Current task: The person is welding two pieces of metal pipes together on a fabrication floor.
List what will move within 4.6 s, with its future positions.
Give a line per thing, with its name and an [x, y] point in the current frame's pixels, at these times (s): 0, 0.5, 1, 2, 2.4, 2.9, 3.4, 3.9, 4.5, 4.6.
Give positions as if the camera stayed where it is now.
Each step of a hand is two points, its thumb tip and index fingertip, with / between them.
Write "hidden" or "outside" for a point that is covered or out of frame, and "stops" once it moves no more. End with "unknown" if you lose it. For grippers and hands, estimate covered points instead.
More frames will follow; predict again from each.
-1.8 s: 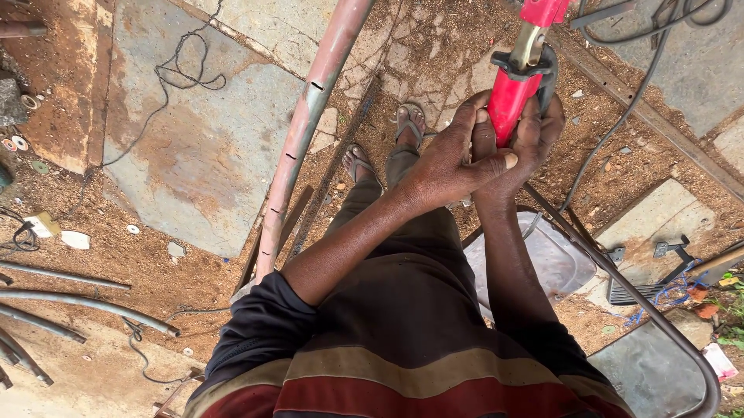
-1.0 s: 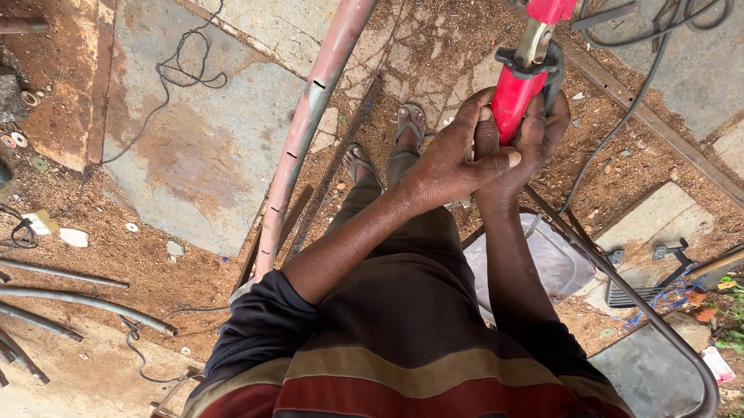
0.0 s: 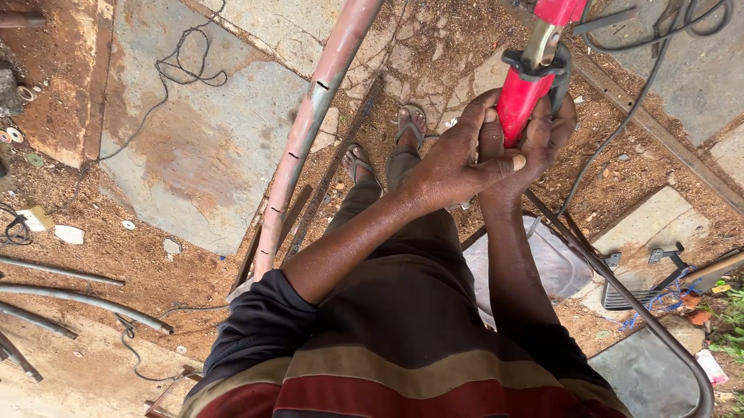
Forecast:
red welding electrode holder: [530, 75] [524, 73] [531, 87] [522, 70] [487, 145] [461, 166] [452, 166] [449, 151] stops
left hand: [521, 165]/[498, 88] [520, 162]/[495, 86] [520, 169]/[501, 93] [516, 158]/[491, 86] [495, 198]/[464, 129] [462, 226]/[438, 158] [457, 223]/[432, 158] [450, 222]/[432, 156] stops
right hand: [498, 113]/[539, 85] [500, 114]/[538, 87] [496, 119]/[540, 97] [495, 112]/[536, 87] [471, 160]/[510, 130] [436, 195]/[475, 165] [427, 192]/[467, 165] [431, 181]/[463, 162] stops

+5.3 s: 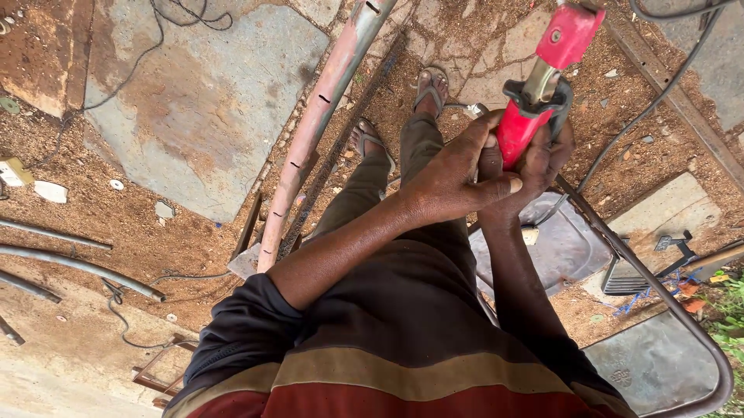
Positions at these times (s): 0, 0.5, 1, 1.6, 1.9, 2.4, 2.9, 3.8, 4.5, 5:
red welding electrode holder: [529, 107] [520, 95] [519, 94] [522, 97] [520, 94] [517, 101] [525, 94] [516, 100] [519, 91] [516, 98]
right hand: [500, 135]/[542, 113] [512, 129]/[536, 107] [518, 129]/[539, 104] [493, 131]/[536, 109] [516, 130]/[537, 106] [520, 135]/[538, 117] [493, 131]/[538, 104] [498, 136]/[533, 114] [507, 129]/[537, 105] [498, 136]/[532, 111]

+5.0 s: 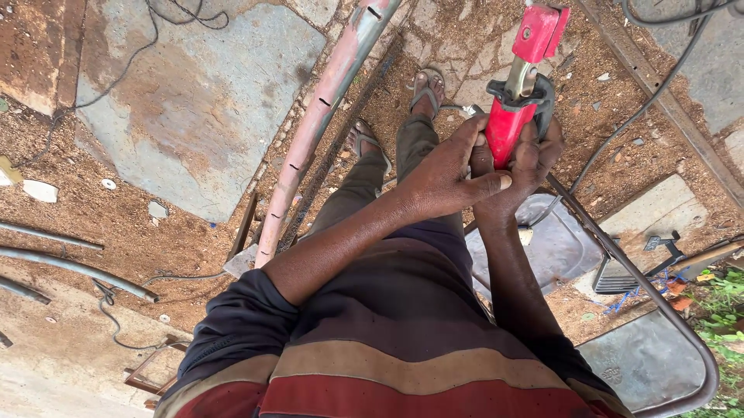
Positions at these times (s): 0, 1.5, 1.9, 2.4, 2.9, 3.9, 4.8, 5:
red welding electrode holder: [514, 103] [526, 99] [523, 90] [520, 93] [522, 97] [525, 101] [519, 90] [520, 99]
right hand: [496, 140]/[530, 116] [492, 132]/[535, 106] [496, 124]/[534, 100] [493, 133]/[537, 109] [493, 130]/[533, 105] stops

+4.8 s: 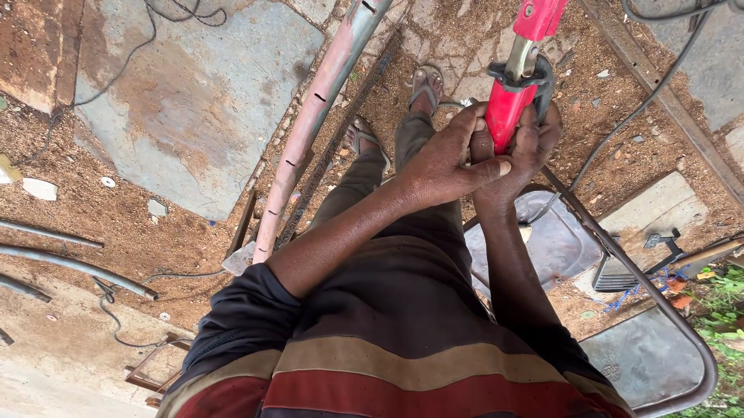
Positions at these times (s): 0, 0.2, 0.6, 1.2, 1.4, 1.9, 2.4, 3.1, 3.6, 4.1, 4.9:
red welding electrode holder: [515, 85] [516, 93] [517, 82] [520, 96] [497, 151] [471, 154] [465, 144] [476, 148] [476, 143] stops
left hand: [507, 171]/[492, 104] [505, 173]/[494, 103] [510, 167]/[493, 101] [506, 173]/[489, 106] [499, 195]/[480, 128] [484, 211]/[456, 144] [474, 210]/[451, 148] [489, 204]/[459, 144] [490, 201]/[458, 140] [485, 201]/[458, 140] [482, 205]/[463, 145]
right hand: [487, 125]/[526, 97] [484, 126]/[526, 102] [510, 119]/[536, 98] [491, 136]/[532, 104] [473, 166]/[518, 134] [460, 180]/[480, 152] [453, 181]/[482, 153] [458, 176]/[488, 146] stops

